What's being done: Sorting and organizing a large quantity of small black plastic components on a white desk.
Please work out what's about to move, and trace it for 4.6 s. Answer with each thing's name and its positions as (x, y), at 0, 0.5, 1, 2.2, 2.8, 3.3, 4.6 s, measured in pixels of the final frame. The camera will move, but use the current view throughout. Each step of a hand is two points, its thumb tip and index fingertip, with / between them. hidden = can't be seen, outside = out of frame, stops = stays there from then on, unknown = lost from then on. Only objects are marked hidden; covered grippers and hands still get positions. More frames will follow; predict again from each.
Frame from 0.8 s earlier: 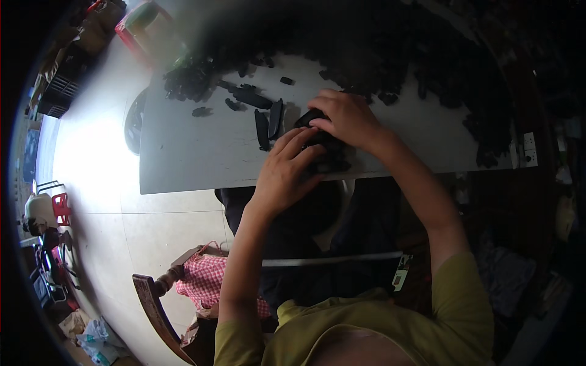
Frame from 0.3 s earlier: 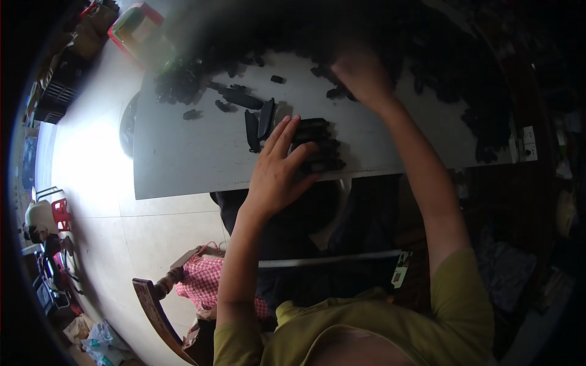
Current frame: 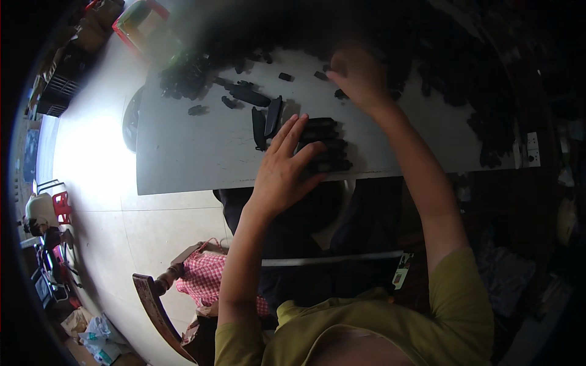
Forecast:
long black plastic shell: (273, 117) (273, 117) (273, 117) (314, 110) (320, 110) (320, 110) hidden
small black plastic clip: hidden hidden hidden (349, 96) (355, 97) (321, 108) hidden
left hand: (318, 171)/(321, 147) (318, 173)/(322, 148) (318, 173)/(323, 148) (323, 172)/(322, 136) (336, 156)/(314, 110) stops
right hand: (332, 70)/(340, 67) (326, 127)/(325, 118) (320, 120)/(325, 114) (352, 91)/(347, 82) (352, 103)/(353, 97) (327, 106)/(325, 101) (321, 104)/(321, 102)

